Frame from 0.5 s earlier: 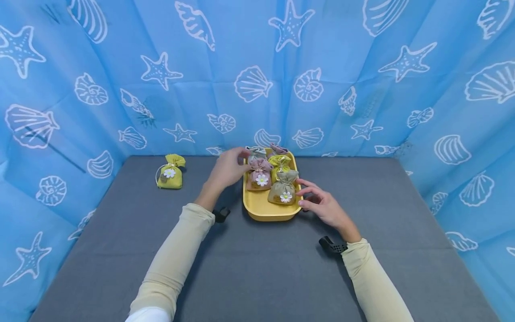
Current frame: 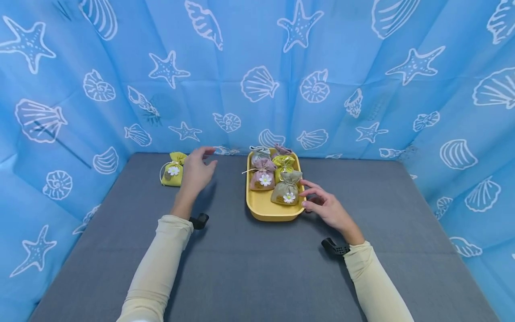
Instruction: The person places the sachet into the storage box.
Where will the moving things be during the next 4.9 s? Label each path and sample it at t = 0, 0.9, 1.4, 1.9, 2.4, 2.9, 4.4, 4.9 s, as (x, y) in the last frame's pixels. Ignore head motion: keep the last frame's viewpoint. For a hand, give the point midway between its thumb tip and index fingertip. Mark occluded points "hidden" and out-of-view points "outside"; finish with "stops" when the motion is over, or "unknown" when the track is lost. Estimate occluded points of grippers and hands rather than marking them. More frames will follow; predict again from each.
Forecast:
yellow sachet with white flower: (173, 171) (177, 170) (179, 173) (184, 182) (188, 175) (195, 169) (267, 178) (266, 187)
left hand: (221, 155) (180, 162) (180, 163) (189, 176) (186, 168) (196, 158) (274, 170) (275, 180)

